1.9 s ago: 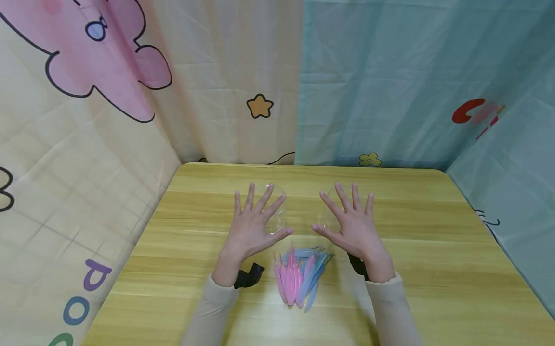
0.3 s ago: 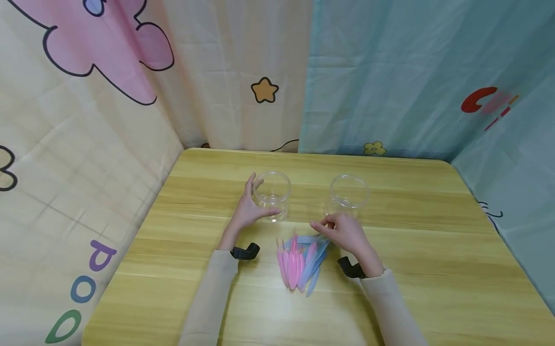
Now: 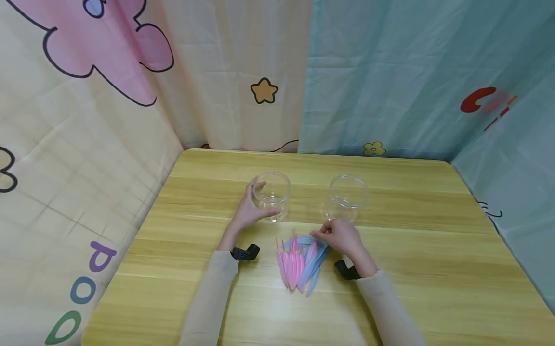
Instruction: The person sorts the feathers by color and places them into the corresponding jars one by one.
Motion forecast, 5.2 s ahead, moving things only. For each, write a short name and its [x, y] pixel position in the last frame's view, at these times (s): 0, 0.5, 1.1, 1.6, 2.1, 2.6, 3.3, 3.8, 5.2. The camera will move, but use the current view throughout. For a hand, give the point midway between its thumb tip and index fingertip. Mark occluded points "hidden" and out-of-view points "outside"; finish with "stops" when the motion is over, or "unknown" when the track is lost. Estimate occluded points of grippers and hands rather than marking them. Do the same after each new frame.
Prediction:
pink feather: [310, 258] [308, 257] [318, 253] [309, 219] [288, 178] [274, 202] stops
right hand: [315, 237] [310, 241] [311, 233] [309, 195] [292, 158] [291, 177] [295, 238] [292, 236] [297, 235]

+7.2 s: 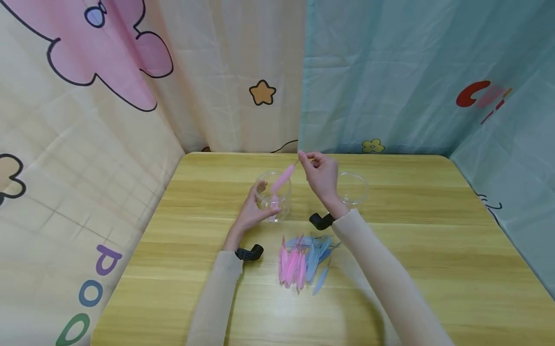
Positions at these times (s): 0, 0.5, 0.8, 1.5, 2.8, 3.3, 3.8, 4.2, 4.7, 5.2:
pink feather: [284, 179] [277, 197] [277, 197] [277, 197] [277, 197] [277, 197] hidden hidden hidden hidden
pink feather: hidden hidden hidden [295, 262] [295, 244] [290, 208] [274, 184] [277, 202] stops
right hand: [297, 156] [295, 185] [299, 224] [302, 237] [311, 218] [312, 183] [292, 168] [304, 196] [324, 234] [324, 238]

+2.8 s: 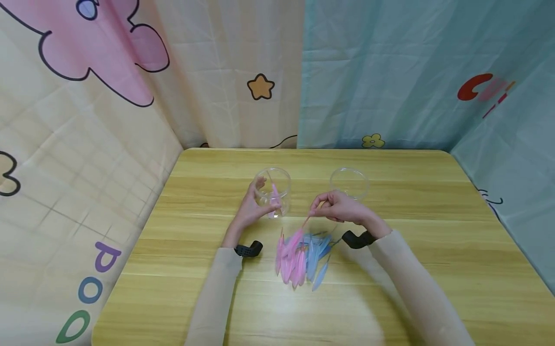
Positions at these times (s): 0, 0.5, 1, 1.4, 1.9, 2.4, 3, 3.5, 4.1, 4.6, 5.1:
pink feather: [294, 241] [289, 205] [273, 181] [276, 198] [276, 198] [276, 198] hidden hidden hidden hidden hidden
pink feather: hidden [306, 247] [306, 247] [306, 247] [306, 247] [306, 246] [294, 207] [278, 197] [278, 197] [278, 197] hidden
right hand: [310, 215] [311, 180] [291, 165] [303, 193] [324, 231] [324, 235] [322, 201] [297, 175] [302, 226] [301, 239] [304, 232]

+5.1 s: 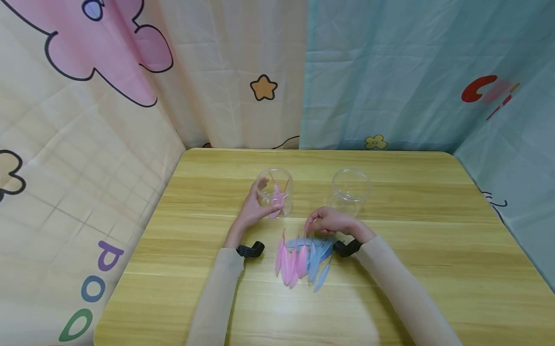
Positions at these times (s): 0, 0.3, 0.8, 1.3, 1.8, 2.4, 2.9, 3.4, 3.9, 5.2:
pink feather: [303, 259] [293, 236] [278, 182] [277, 200] hidden hidden hidden hidden hidden hidden
pink feather: hidden hidden hidden [292, 265] [292, 265] [296, 261] [288, 212] [279, 184] [281, 179] [274, 200]
right hand: [305, 233] [305, 210] [297, 170] [296, 207] [298, 237] [299, 233] [301, 185] [299, 160] [302, 157] [285, 234]

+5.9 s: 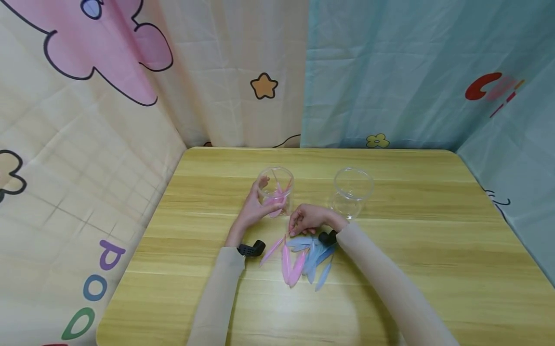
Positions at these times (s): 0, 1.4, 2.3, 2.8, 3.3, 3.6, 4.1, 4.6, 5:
pink feather: [273, 249] [281, 177] [278, 200] hidden hidden hidden hidden hidden hidden
pink feather: [297, 268] [297, 268] [297, 268] [299, 271] [297, 270] [296, 262] [280, 188] [276, 203] hidden
right hand: [290, 236] [302, 172] [308, 246] [308, 251] [309, 251] [309, 241] [306, 196] [298, 182] [298, 213]

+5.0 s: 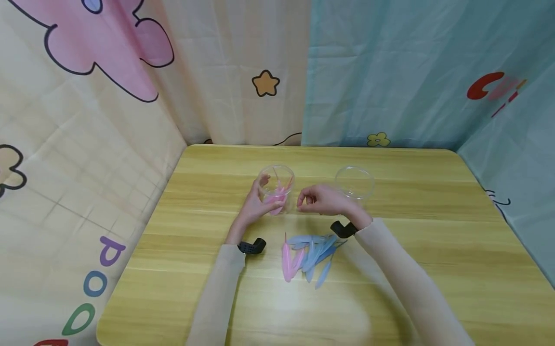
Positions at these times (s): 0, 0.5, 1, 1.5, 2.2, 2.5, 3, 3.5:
pink feather: [297, 263] [297, 263] [294, 260] [293, 240] [294, 188] [289, 195] [293, 227] [292, 210]
light blue feather: hidden hidden hidden [320, 258] [302, 220] [300, 223] [316, 250] [311, 243]
right hand: [298, 211] [305, 247] [306, 247] [311, 241] [300, 209] [296, 215] [307, 242] [304, 224]

